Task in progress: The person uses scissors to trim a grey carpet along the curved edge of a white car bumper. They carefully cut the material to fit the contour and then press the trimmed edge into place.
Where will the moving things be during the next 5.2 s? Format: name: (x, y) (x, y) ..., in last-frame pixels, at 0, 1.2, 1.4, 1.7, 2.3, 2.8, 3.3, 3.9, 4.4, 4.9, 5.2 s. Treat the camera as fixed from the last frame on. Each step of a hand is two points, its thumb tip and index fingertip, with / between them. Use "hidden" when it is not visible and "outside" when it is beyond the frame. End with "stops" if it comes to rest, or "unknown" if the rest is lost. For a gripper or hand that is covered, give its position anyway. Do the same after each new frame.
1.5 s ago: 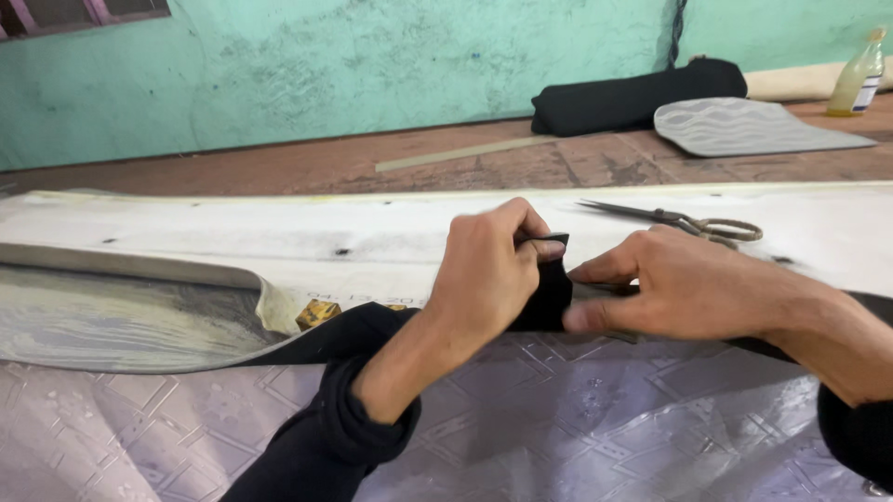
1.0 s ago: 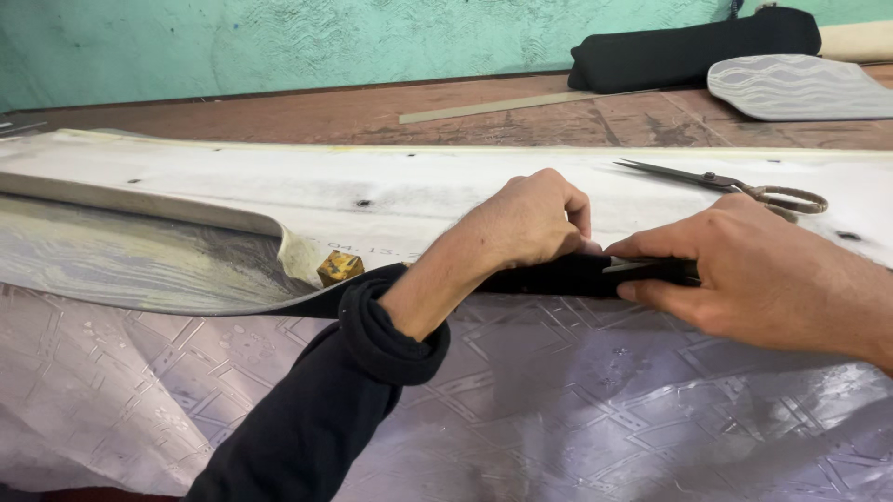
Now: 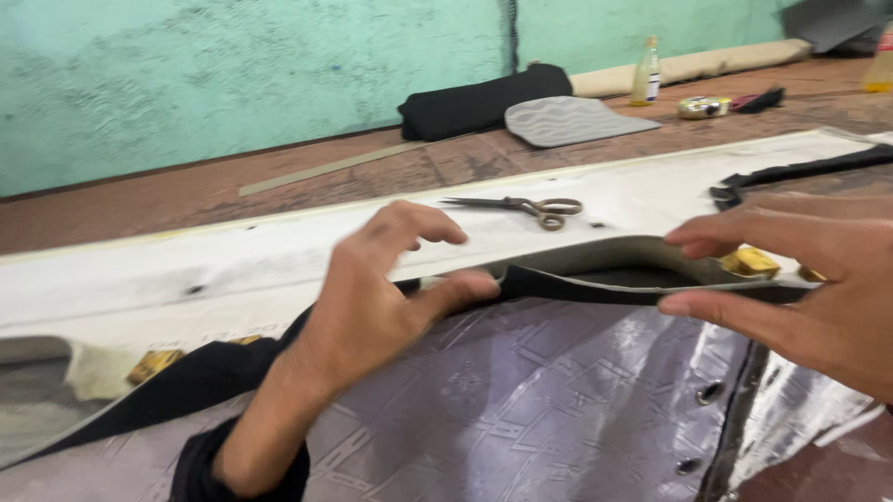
grey carpet with black facing: (467, 290) (384, 284) (384, 284) (333, 317) (322, 323) (334, 341) (354, 334) (351, 330) (312, 338) (287, 373) outside
left hand: (480, 279)/(457, 245) (529, 367)/(528, 361) (343, 336)/(322, 317) (288, 329)/(255, 309) (288, 374)/(251, 318) (296, 379)/(258, 358) (299, 396)/(264, 376) (300, 395)/(267, 368) (262, 368)/(268, 339) (232, 406)/(236, 390) outside

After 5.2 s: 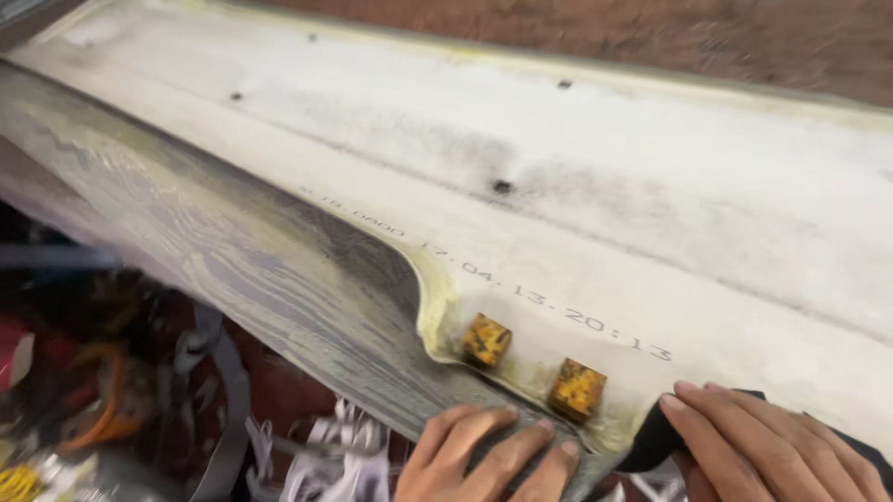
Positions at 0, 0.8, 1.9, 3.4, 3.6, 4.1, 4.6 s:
grey carpet with black facing: (607, 460) outside outside outside outside outside outside
left hand: (559, 473)/(569, 442) outside outside outside outside outside outside

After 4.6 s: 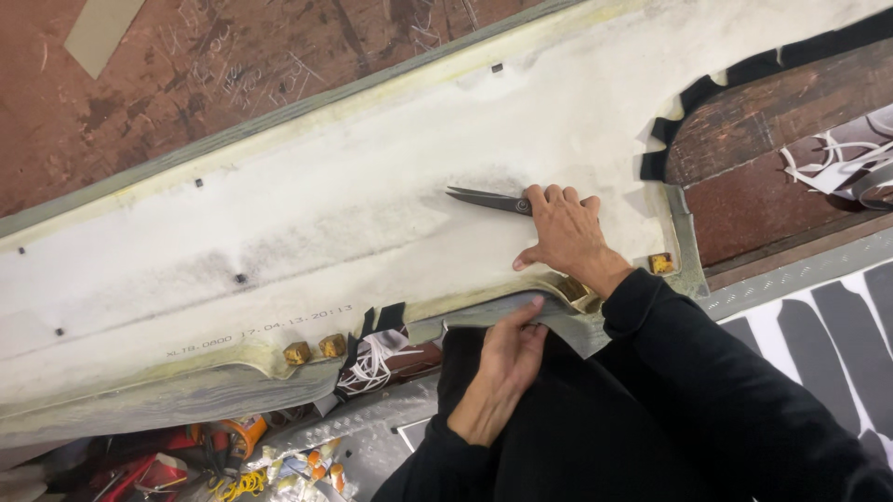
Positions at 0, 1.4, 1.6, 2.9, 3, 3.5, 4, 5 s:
metal scissors with brass handles: (527, 206) (658, 293) (665, 369) (542, 351) (542, 349) (542, 348) (578, 336) (556, 218)
left hand: (533, 299)/(528, 289) (526, 296)/(525, 295) (527, 294)/(525, 297) (520, 298)/(517, 310) (520, 298)/(518, 310) (520, 298)/(518, 310) (522, 304)/(521, 311) (512, 284)/(514, 293)
right hand: (514, 270)/(531, 202) (644, 302)/(627, 256) (664, 346)/(639, 339) (528, 341)/(547, 356) (527, 337)/(545, 355) (528, 340)/(543, 360) (559, 322)/(575, 339) (527, 251)/(554, 224)

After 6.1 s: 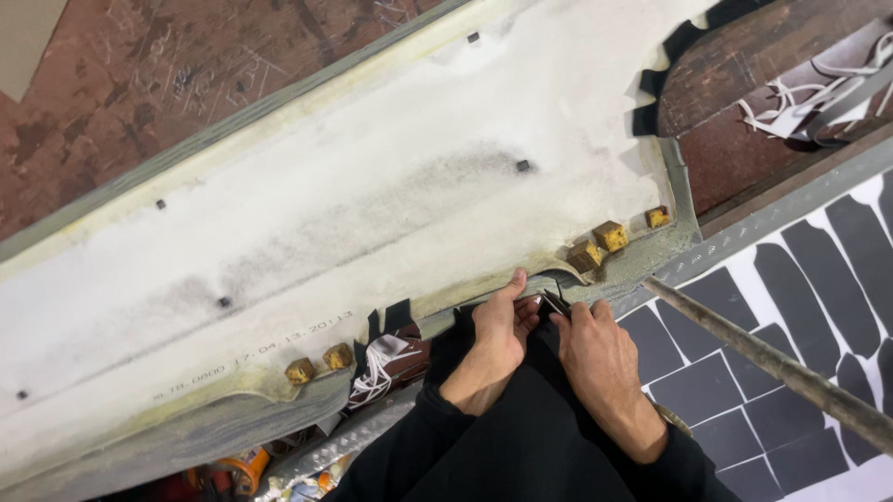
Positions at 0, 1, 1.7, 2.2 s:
metal scissors with brass handles: (567, 317) (566, 339) (581, 411) (566, 406)
grey carpet with black facing: (467, 310) (465, 307) (485, 297) (483, 289)
left hand: (520, 272)/(524, 287) (520, 278)/(527, 295) (555, 271)/(546, 275) (550, 266)/(544, 276)
right hand: (554, 316)/(576, 324) (562, 337)/(571, 354) (578, 351)/(563, 370) (585, 322)/(566, 345)

